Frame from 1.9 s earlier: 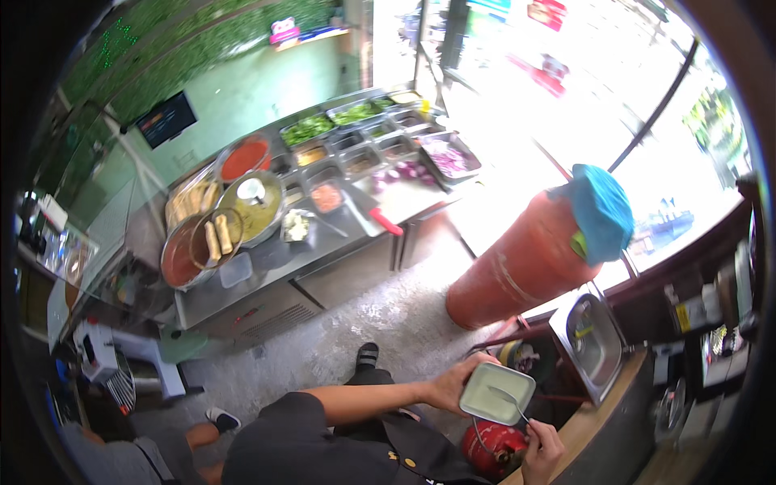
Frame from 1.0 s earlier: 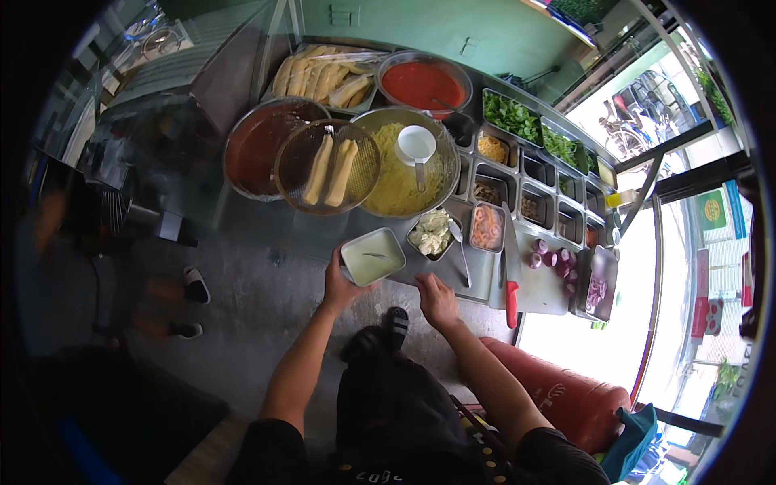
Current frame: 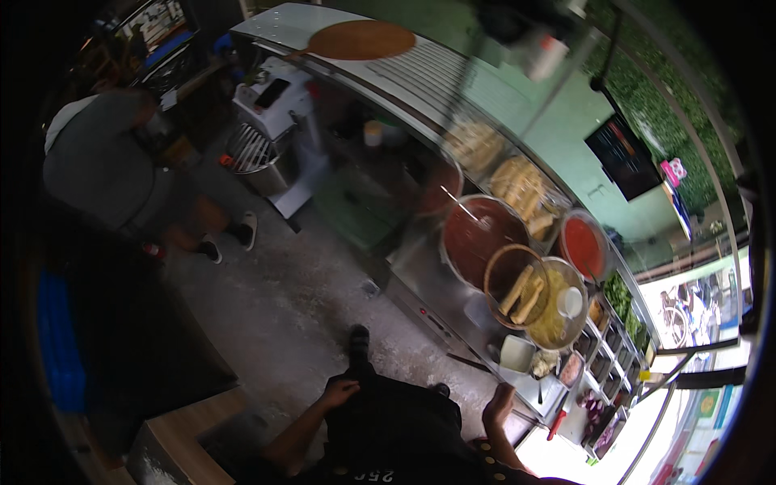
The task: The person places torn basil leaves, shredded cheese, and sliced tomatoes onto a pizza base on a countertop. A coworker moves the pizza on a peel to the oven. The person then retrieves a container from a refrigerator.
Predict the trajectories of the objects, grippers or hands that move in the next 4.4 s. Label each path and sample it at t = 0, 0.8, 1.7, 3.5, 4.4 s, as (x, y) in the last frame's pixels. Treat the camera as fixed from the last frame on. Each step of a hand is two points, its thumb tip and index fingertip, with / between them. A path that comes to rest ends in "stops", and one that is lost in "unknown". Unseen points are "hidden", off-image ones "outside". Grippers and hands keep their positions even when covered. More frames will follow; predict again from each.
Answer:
left hand: (360, 387)/(357, 383) (328, 367)/(325, 356) (440, 333)/(444, 331) (472, 346)/(463, 336) (608, 346)/(610, 340)
right hand: (500, 387)/(500, 385) (388, 184)/(393, 188) (499, 365)/(491, 367) (553, 394)/(546, 387) (613, 313)/(611, 307)

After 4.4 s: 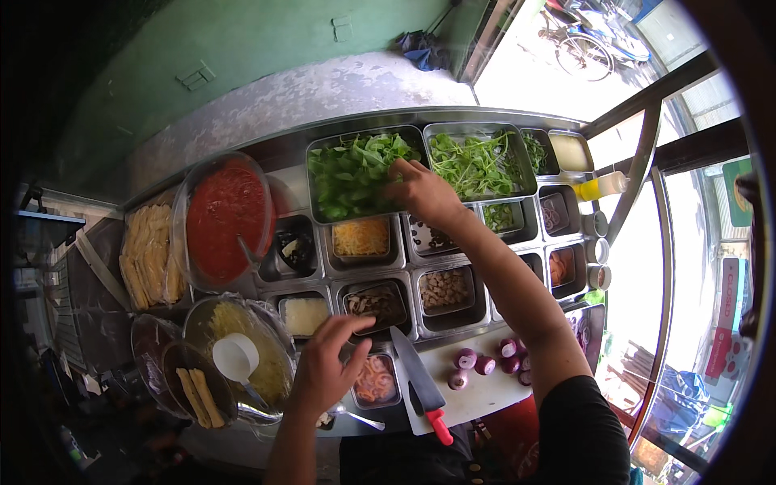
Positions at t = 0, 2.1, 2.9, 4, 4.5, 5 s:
handful of basil leaves: (386, 192) (376, 158) (379, 191) (355, 232) (361, 193) (352, 208)
left hand: (369, 341)/(370, 320) (373, 153)/(371, 152) (388, 191)/(381, 187) (359, 220)/(369, 216) (380, 188)/(367, 184) (364, 200)/(371, 198)
right hand: (402, 193)/(387, 192) (386, 170)/(388, 165) (399, 165)/(397, 168) (406, 156)/(401, 160) (390, 169)/(385, 173) (400, 174)/(404, 174)

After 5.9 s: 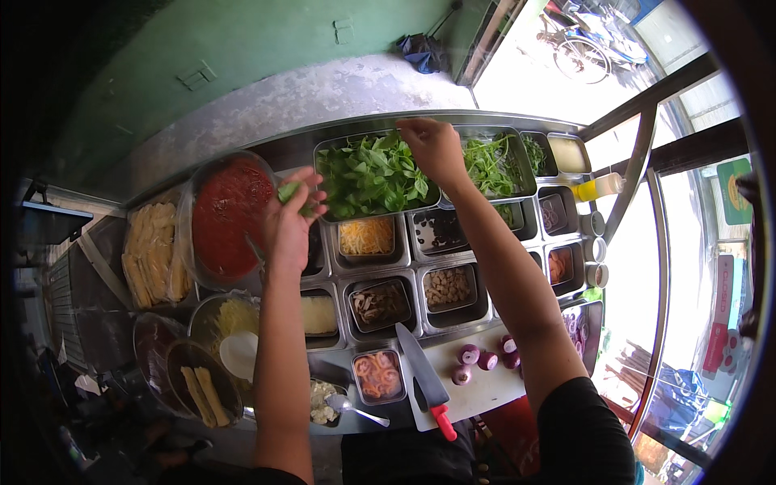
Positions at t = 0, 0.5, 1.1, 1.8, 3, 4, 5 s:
handful of basil leaves: (292, 194) (350, 197) (323, 180) (311, 179) (332, 187) (357, 201) (326, 245)
left hand: (304, 179)/(312, 169) (352, 197)/(343, 193) (339, 177)/(333, 177) (326, 176)/(321, 178) (342, 184)/(348, 181) (377, 189)/(363, 182) (331, 232)/(338, 236)
right hand: (403, 133)/(402, 122) (382, 192)/(375, 182) (359, 196)/(355, 175) (358, 188)/(360, 179) (397, 154)/(392, 158) (381, 168)/(380, 167) (377, 162)/(393, 148)

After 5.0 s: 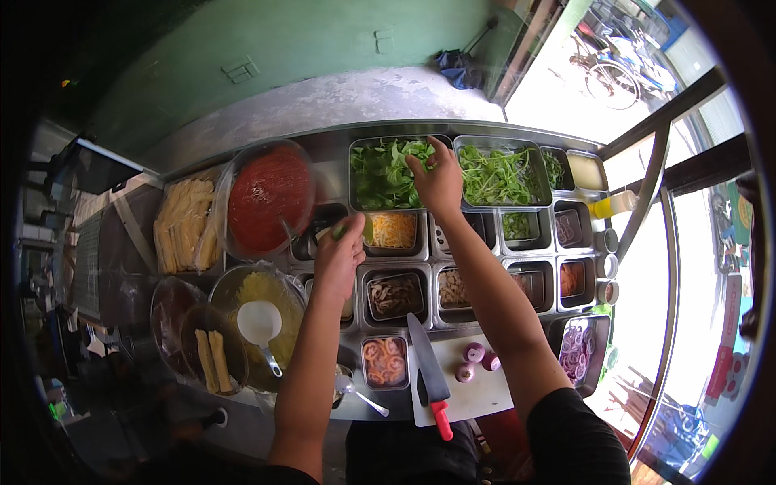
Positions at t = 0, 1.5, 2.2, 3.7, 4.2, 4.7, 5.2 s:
handful of basil leaves: (352, 228) outside outside outside outside outside outside
left hand: (358, 216)/(364, 222) outside outside outside outside outside outside
right hand: (406, 161)/(421, 150) outside outside outside outside outside outside

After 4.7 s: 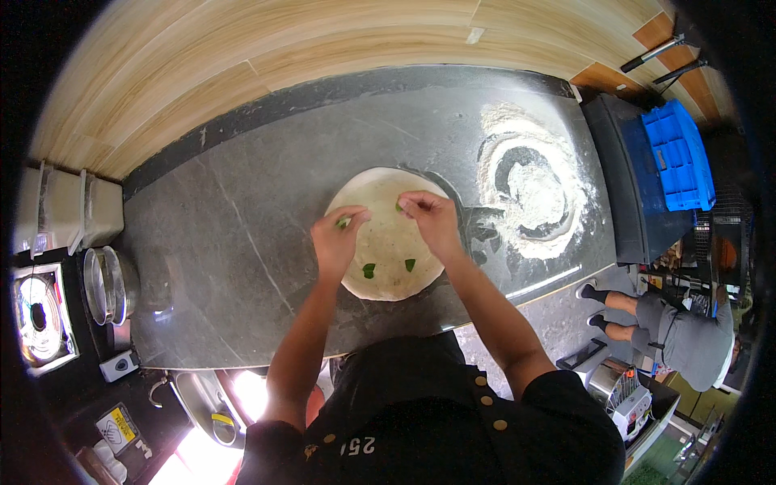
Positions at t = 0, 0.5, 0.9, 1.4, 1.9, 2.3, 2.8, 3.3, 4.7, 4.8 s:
handful of basil leaves: (344, 222) (352, 204) (350, 237) (356, 249) (359, 248) (356, 255) (334, 242) (335, 222) (366, 263) (370, 265)
torn basil piece: (399, 206) (402, 188) stops
torn basil piece: hidden hidden hidden hidden hidden hidden (410, 230) (424, 202) stops
left hand: (365, 212)/(360, 209) (360, 201)/(360, 192) (337, 208)/(369, 204) (336, 223)/(357, 228) (339, 223)/(358, 228) (383, 251)/(379, 242) (357, 229)/(354, 222) (347, 219)/(343, 213) (363, 245)/(370, 250) (369, 248)/(375, 254)
right hand: (399, 203)/(398, 199) (411, 188)/(409, 177) (379, 241)/(377, 221) (369, 268)/(370, 255) (376, 260)/(375, 254) (391, 253)/(388, 251) (412, 229)/(410, 223) (423, 200)/(427, 195) (385, 264)/(384, 257) (386, 266)/(385, 259)

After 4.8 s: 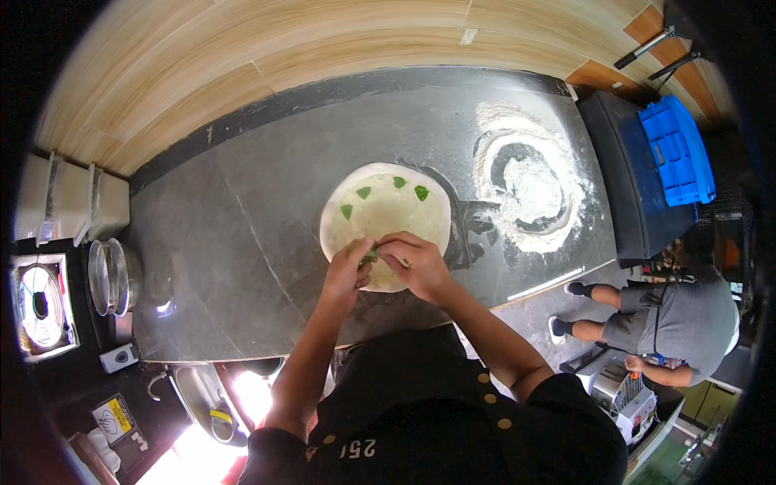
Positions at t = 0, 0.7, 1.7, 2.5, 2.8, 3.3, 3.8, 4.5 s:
handful of basil leaves: (367, 256) (358, 268) (337, 241) (356, 250) (367, 255) (371, 263) (364, 217) (364, 211)
left hand: (367, 240)/(372, 245) (376, 258)/(374, 251) (347, 241)/(345, 233) (340, 230)/(368, 221) (359, 238)/(371, 228) (387, 258)/(385, 250) (381, 215)/(379, 211) (375, 207)/(378, 194)
right hand: (384, 257)/(383, 249) (386, 260)/(382, 254) (436, 219)/(434, 212) (373, 264)/(379, 242) (386, 256)/(387, 246) (398, 258)/(395, 254) (400, 262)/(402, 259) (396, 266)/(396, 256)

